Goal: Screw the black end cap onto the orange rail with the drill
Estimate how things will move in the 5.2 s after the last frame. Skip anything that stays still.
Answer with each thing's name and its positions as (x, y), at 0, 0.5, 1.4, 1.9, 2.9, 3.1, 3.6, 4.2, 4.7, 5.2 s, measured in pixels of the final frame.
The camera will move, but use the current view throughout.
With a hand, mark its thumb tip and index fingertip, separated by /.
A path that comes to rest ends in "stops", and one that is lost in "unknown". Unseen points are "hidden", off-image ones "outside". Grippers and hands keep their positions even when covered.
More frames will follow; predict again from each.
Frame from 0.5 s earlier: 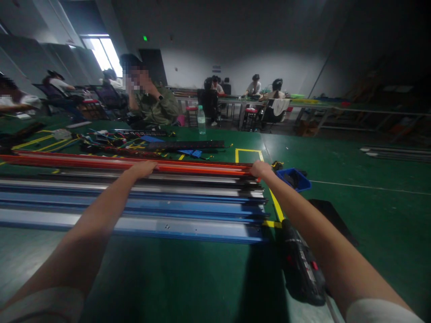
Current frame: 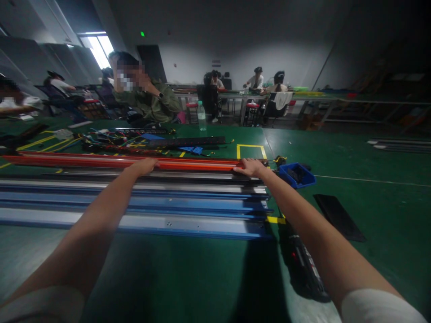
orange rail: (135, 162) (135, 161) (101, 154) (73, 189) (68, 297) (67, 318) (110, 276) (138, 269) stops
left hand: (154, 166)/(158, 168) (152, 164)/(156, 164) (137, 151)/(140, 151) (103, 168)/(110, 167) (36, 268)/(63, 248) unknown
right hand: (233, 168)/(243, 165) (234, 164)/(244, 161) (238, 160)/(251, 157) (234, 178)/(251, 169) (224, 273)/(247, 246) (225, 280)/(247, 252) (226, 281)/(244, 251) (245, 240)/(247, 200) (243, 227)/(241, 202) (248, 183)/(252, 178)

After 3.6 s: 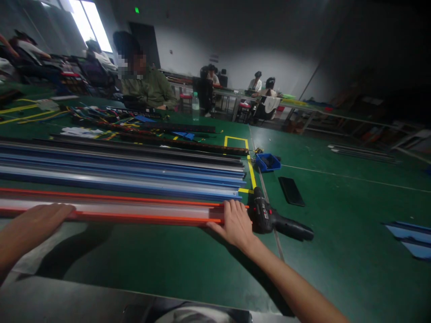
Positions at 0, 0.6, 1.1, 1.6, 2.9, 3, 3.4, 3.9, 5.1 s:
orange rail: (121, 209) (136, 210) stops
black rail: (131, 151) (131, 151) (131, 151) (151, 146) (154, 141) (155, 141) (143, 142) stops
black rail: (121, 158) (121, 158) (121, 158) (121, 158) (121, 158) (121, 158) (125, 156) (131, 148) (145, 151)
small blue parts bin: (268, 161) (268, 161) (268, 161) (268, 161) (268, 161) (268, 161) (268, 161) (268, 161) (267, 172)
left hand: (59, 222)/(75, 218) (125, 187)/(127, 170) (155, 179)/(162, 165) (174, 155)/(167, 155) (180, 148)/(176, 148) (180, 149)/(177, 147) (165, 160)/(168, 159) (169, 155)/(170, 158) (169, 155)/(167, 154)
right hand: (206, 222)/(222, 208) (223, 198)/(228, 173) (223, 193)/(224, 178) (231, 166)/(235, 163) (232, 159)/(239, 156) (233, 160)/(239, 153) (237, 169)/(237, 166) (237, 165)/(239, 162) (255, 179)/(257, 174)

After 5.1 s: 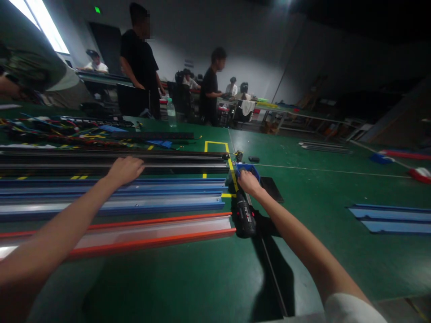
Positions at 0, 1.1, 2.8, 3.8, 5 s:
orange rail: (118, 236) (118, 236) (118, 236) (118, 236) (96, 221)
black rail: (111, 166) (95, 167) stops
blue rail: (114, 188) (89, 190) (73, 182) stops
blue rail: (114, 205) (114, 205) (73, 201) (92, 191) (100, 190)
left hand: (143, 166)/(140, 165) (111, 179)/(114, 180) (112, 187)/(109, 189) (118, 177)/(113, 162) (97, 211)/(101, 209)
right hand: (237, 181)/(239, 176) (217, 182)/(218, 177) (220, 190)/(222, 187) (212, 193)/(214, 191) (190, 223)/(195, 200)

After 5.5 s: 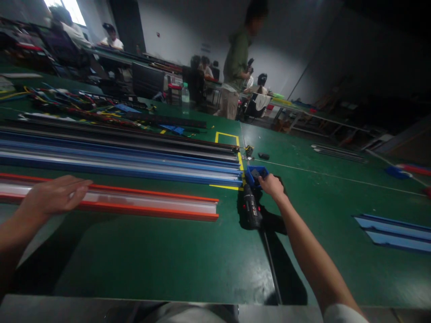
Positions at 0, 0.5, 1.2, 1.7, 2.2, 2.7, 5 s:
orange rail: (108, 197) (98, 197) (98, 198) (108, 198) (113, 198) (111, 200) (116, 197)
black end cap: hidden hidden (227, 205) (224, 210) (225, 205) (215, 214) (211, 213)
left hand: (83, 187)/(90, 185) (74, 187)/(78, 188) (202, 211)/(200, 201) (205, 220)/(209, 201) (205, 219)/(208, 201) (205, 218)/(208, 200) (209, 222)/(210, 209)
right hand: (260, 178)/(265, 181) (262, 180)/(261, 176) (228, 210)/(230, 213) (229, 204)/(232, 217) (225, 208)/(231, 217) (213, 221)/(218, 231) unknown

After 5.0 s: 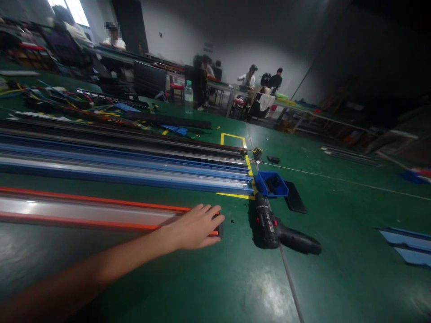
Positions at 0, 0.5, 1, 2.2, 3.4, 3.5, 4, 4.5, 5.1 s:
orange rail: (108, 214) (69, 223) (83, 219) (65, 215) (85, 221) stops
black cordless drill: (272, 229) (272, 229) (272, 229) (272, 229) (269, 226) (269, 226) (271, 232) (311, 233) (272, 226)
black end cap: (220, 228) (220, 227) (219, 224) (216, 220) hidden hidden (211, 224) stops
left hand: (219, 239)/(218, 222) (212, 238)/(219, 211) (175, 229)/(170, 205) (179, 230)/(169, 206) (233, 223)/(234, 224) (233, 221)/(233, 226) (229, 189)/(228, 191) (218, 177)/(214, 181) (214, 181)/(212, 184)

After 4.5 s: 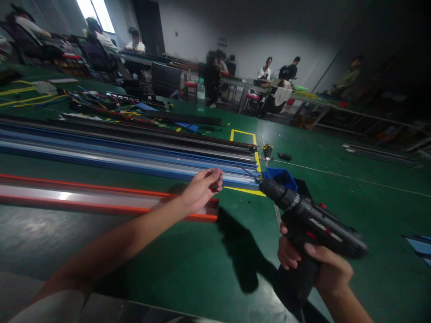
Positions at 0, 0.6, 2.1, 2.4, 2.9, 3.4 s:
black cordless drill: (313, 229) (275, 221) (270, 227) (272, 228) stops
left hand: (223, 170)/(220, 174) (220, 175)/(219, 178) (221, 178)/(218, 182) (217, 177)/(215, 185) (217, 181)/(216, 188) (221, 191)/(214, 191)
right hand: (300, 243)/(282, 231) (275, 232)/(262, 226) (271, 239)/(254, 230) (275, 242)/(255, 231) (275, 245)/(254, 231) (278, 248)/(260, 242)

